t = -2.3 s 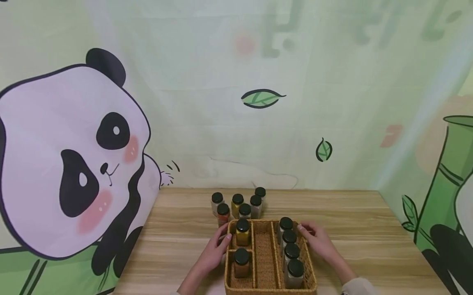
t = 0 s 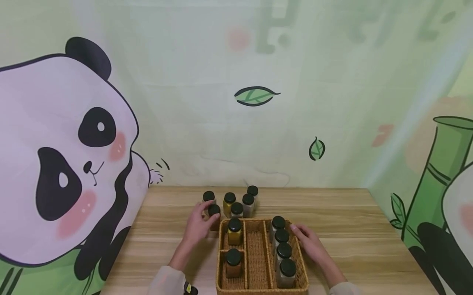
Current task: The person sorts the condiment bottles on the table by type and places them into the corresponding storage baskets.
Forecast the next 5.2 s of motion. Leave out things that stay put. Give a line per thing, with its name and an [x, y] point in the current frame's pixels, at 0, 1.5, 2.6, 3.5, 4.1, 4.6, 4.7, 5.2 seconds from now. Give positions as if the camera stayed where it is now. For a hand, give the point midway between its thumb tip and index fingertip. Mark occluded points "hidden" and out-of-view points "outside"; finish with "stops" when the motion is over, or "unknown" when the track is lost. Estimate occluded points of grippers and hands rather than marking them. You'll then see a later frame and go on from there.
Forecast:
red spice jar with black lid: [214, 216] [222, 245] [233, 274] stops
left hand: [216, 203] [224, 228] [238, 264] [237, 265] [219, 210] [209, 190] stops

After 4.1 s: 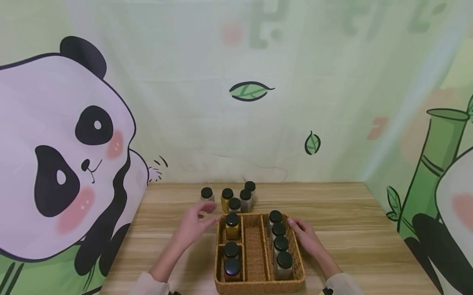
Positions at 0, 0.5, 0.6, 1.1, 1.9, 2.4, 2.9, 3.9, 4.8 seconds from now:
pale spice jar with black lid: [207, 197] [207, 199] [207, 199] [207, 200] [203, 202] [217, 199] [249, 218] [254, 221] [250, 224]
left hand: [217, 205] [207, 187] [207, 187] [208, 191] [205, 192] [220, 190] [248, 207] [252, 209] [252, 211]

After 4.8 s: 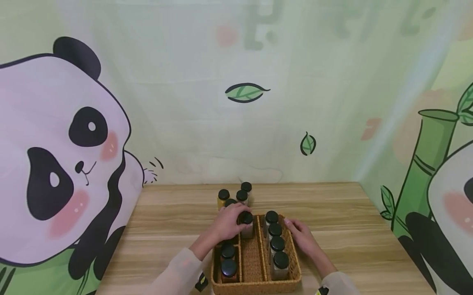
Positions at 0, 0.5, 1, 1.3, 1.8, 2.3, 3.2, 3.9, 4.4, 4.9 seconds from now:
yellow spice jar with black lid: [223, 199] [223, 199] [223, 199] [223, 199] [224, 200] [220, 203] [209, 203] [220, 224] [230, 230] [228, 235]
left hand: [248, 212] [248, 212] [233, 197] [226, 192] [223, 189] [222, 191] [211, 190] [223, 209] [232, 218] [230, 225]

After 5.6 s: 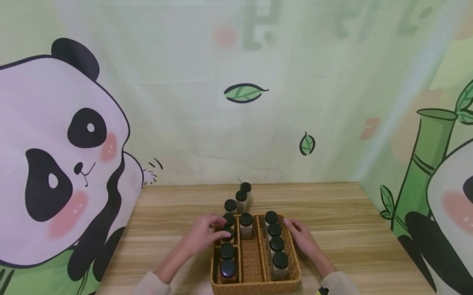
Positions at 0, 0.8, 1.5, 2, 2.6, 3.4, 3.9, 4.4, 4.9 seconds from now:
pale spice jar with black lid: [230, 206] [231, 206] [230, 206] [221, 203] [229, 193] [249, 232] [248, 235] stops
left hand: [227, 221] [231, 197] [232, 200] [223, 192] [231, 180] [251, 217] [249, 222] stops

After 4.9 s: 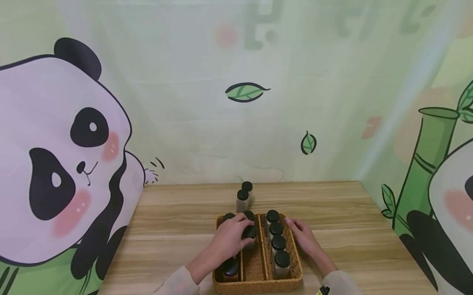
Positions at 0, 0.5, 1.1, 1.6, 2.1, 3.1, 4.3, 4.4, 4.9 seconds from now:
pale spice jar with black lid: [242, 201] [242, 201] [242, 201] [241, 202] [240, 204] [241, 193] [250, 245] [251, 246] [251, 250]
left hand: [251, 225] [243, 204] [240, 190] [241, 193] [242, 196] [242, 182] [252, 233] [252, 233] [252, 240]

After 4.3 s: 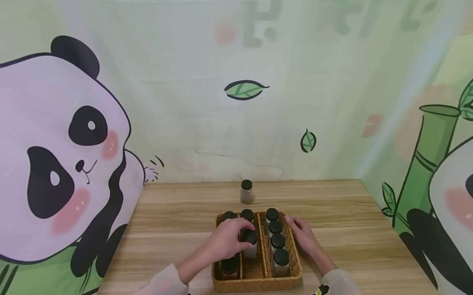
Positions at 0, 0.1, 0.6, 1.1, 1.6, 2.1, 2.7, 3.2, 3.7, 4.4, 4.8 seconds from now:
pale spice jar with black lid: [246, 192] [246, 192] [246, 192] [246, 192] [246, 192] [246, 192] [247, 190] [244, 194] [244, 196] [241, 187] [248, 209]
left hand: [251, 231] [251, 232] [251, 238] [249, 236] [244, 203] [247, 185] [246, 182] [244, 186] [246, 187] [241, 176] [248, 196]

